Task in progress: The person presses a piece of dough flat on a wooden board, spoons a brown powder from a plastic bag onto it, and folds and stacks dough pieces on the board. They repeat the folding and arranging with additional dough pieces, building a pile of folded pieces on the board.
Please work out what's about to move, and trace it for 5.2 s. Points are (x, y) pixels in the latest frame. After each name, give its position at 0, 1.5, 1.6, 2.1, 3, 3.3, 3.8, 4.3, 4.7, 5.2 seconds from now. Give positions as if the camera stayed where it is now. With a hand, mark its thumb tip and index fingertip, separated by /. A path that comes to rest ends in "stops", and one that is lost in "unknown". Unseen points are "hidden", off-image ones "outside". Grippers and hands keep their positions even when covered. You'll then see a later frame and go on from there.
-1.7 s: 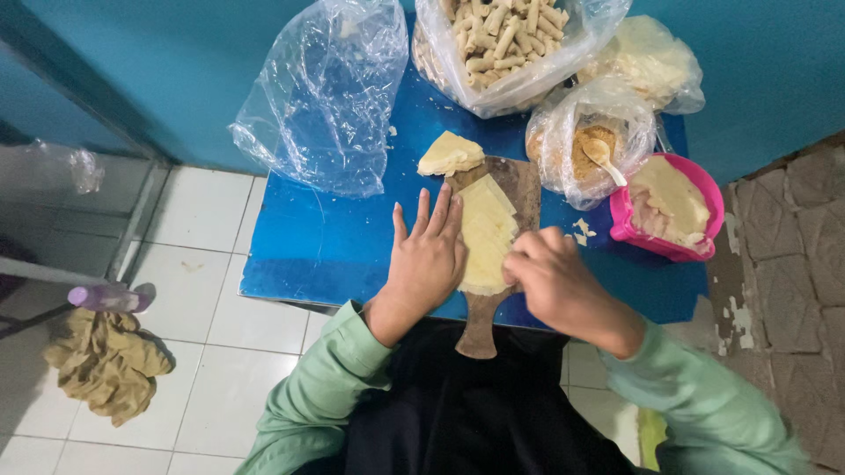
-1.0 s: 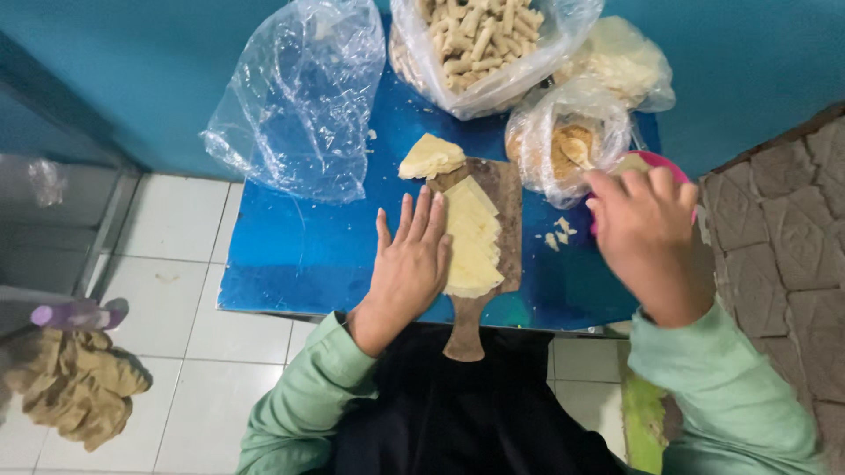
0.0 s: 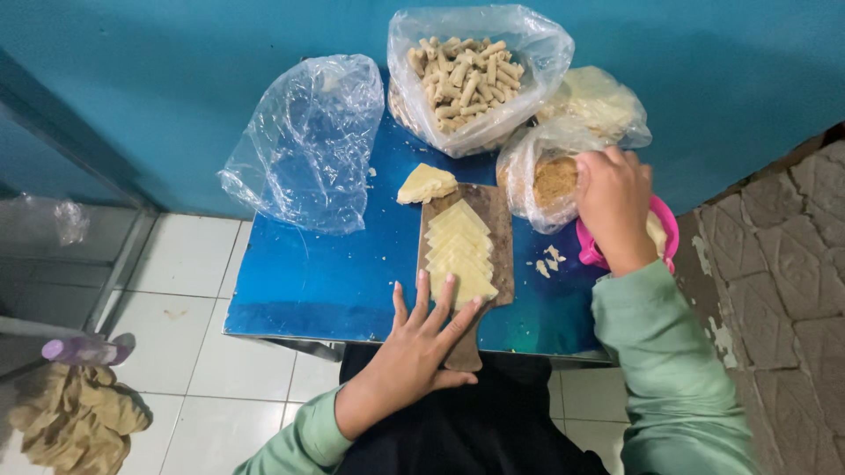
small white plastic spoon: hidden (540, 221) (513, 247) (488, 272) (581, 197) (566, 186) stops
left hand: (475, 384)/(478, 298) (452, 285)/(442, 280) (451, 285)/(443, 281) (448, 289)/(445, 261) (457, 281)/(451, 251) (461, 281)/(457, 249) (467, 287)/(465, 248) (467, 291)/(472, 270) (467, 294)/(475, 277) (471, 295)/(468, 285)
right hand: (584, 166)/(581, 165) (588, 208)/(574, 208) (558, 234)/(543, 233) (528, 280)/(520, 274) (619, 217)/(606, 214) (574, 197)/(581, 163) (495, 284)/(501, 280) (496, 276)/(492, 266) (493, 288)/(487, 269) (485, 298)/(480, 284)

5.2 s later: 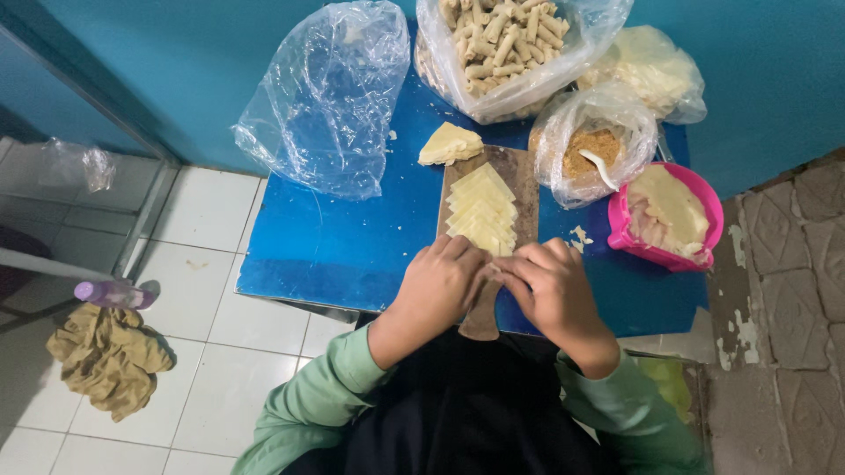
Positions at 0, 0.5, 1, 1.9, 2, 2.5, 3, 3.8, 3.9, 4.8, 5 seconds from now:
thin pale yellow dough wrapper: (492, 265) (489, 259) (489, 257) (484, 243) (481, 243) (478, 236) (473, 225) (519, 53) hidden hidden hidden
left hand: (487, 272)/(484, 262) (483, 260)/(473, 253) (481, 261)/(477, 254) (466, 260)/(476, 243) (473, 248)/(472, 242) (467, 244)/(469, 228) (457, 273)/(456, 219) (451, 285)/(464, 203) (455, 284)/(467, 204) (467, 249)/(448, 231) (460, 243)/(443, 226)
right hand: (501, 277)/(497, 262) (496, 255)/(505, 252) (493, 255)/(496, 252) (489, 243)/(491, 240) (487, 247)/(490, 242) (492, 249)/(482, 237) (477, 232)/(476, 219) (526, 71)/(529, 55) (539, 78)/(543, 49) (613, 160)/(612, 156) (619, 163)/(612, 160)

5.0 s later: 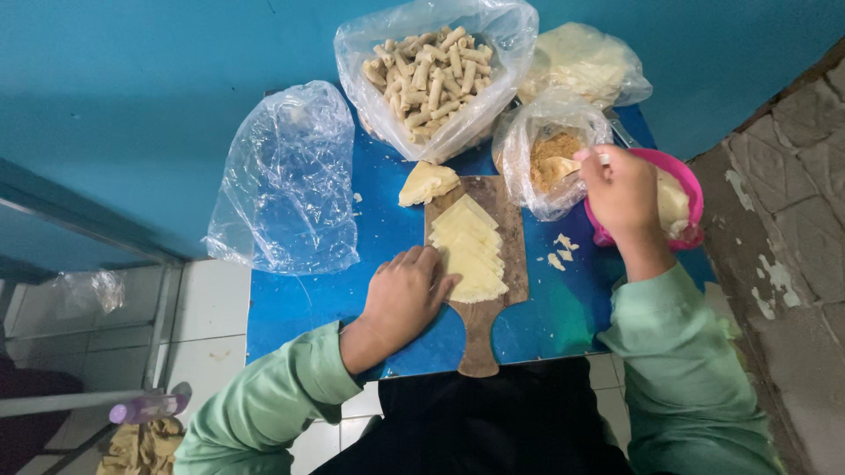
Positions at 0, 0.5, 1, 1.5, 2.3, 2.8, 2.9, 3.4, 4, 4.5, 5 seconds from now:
small white plastic spoon: (570, 164) (597, 164) (510, 266) (501, 274) (514, 270) (587, 175) (575, 174) (553, 181) stops
left hand: (455, 278)/(435, 266) (463, 280)/(447, 271) (457, 285)/(447, 265) (451, 275)/(443, 274) (462, 284)/(454, 262) (471, 277)/(470, 253) (476, 277)/(475, 255) (473, 285)/(478, 255) (471, 294)/(476, 281) (481, 305)/(473, 280) (469, 280)/(465, 267)
right hand: (588, 155)/(582, 153) (637, 157)/(624, 159) (546, 265)/(537, 260) (530, 280)/(524, 274) (552, 270)/(541, 265) (612, 180)/(607, 171) (582, 187)/(595, 161) (507, 289)/(514, 283) (503, 282)/(497, 263) (496, 282)/(496, 277) (491, 274)/(500, 268)

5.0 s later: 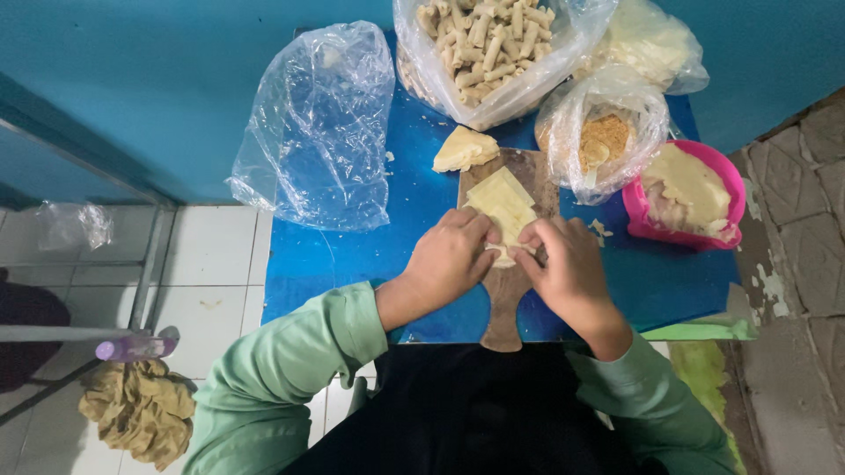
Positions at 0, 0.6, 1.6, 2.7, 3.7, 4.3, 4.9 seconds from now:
thin pale yellow dough wrapper: (504, 248) (503, 248) (501, 239) (535, 106) hidden hidden hidden
left hand: (491, 255)/(488, 241) (487, 247)/(487, 249) (487, 247)/(484, 239) (491, 245)/(475, 228) (486, 243)/(470, 234) stops
right hand: (512, 251)/(522, 247) (513, 244)/(517, 243) (507, 243)/(509, 238) (579, 116)/(567, 97) (675, 243)/(677, 232) (654, 248)/(663, 228) (665, 252)/(679, 234)

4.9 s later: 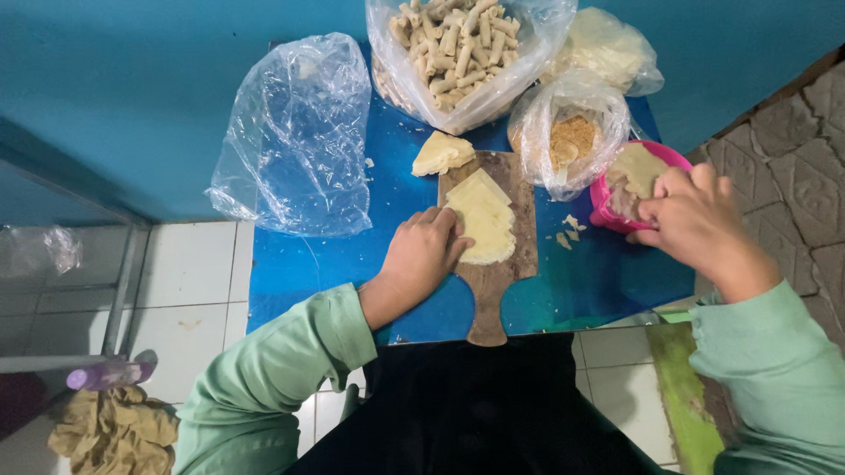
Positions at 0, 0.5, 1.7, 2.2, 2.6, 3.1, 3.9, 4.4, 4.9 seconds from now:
small white plastic spoon: (564, 164) (564, 164) (564, 164) (564, 164) (564, 164) (564, 164) (582, 140) (608, 153) (516, 234)
left hand: (470, 243)/(452, 234) (470, 243)/(453, 232) (470, 243)/(453, 232) (457, 243)/(450, 233) (450, 240)/(449, 230) (452, 235)/(446, 230) (462, 250)/(450, 242) stops
right hand: (637, 243)/(648, 226) (525, 243)/(480, 227) (525, 252)/(477, 233) (483, 273)/(473, 231) (490, 276)/(479, 237) (560, 219)/(565, 201) (608, 131)/(601, 131) (652, 149)/(641, 148) (554, 233)/(550, 227)

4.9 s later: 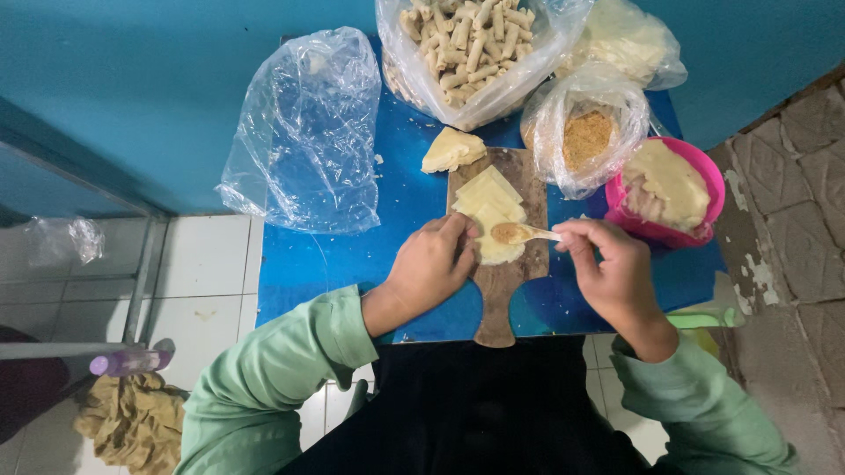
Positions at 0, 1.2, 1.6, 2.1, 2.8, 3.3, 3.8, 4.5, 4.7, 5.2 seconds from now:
small white plastic spoon: (527, 234) (612, 150) (598, 154) stops
left hand: (470, 247)/(468, 233) (487, 245)/(481, 232) (486, 251)/(492, 230) (487, 251)/(492, 229) (488, 253)/(492, 244) (485, 253)/(487, 243) (484, 257)/(490, 244) (485, 236)/(482, 230) (477, 249)/(486, 235) (487, 249)/(472, 235)
right hand: (566, 232)/(562, 226) (647, 158)/(638, 140) (519, 251)/(525, 242) (516, 250)/(520, 238) (526, 254)/(499, 234) (519, 259)/(498, 250) (513, 256)/(503, 249) (506, 241)/(509, 230) (508, 239)/(502, 234) (500, 247)/(498, 238)

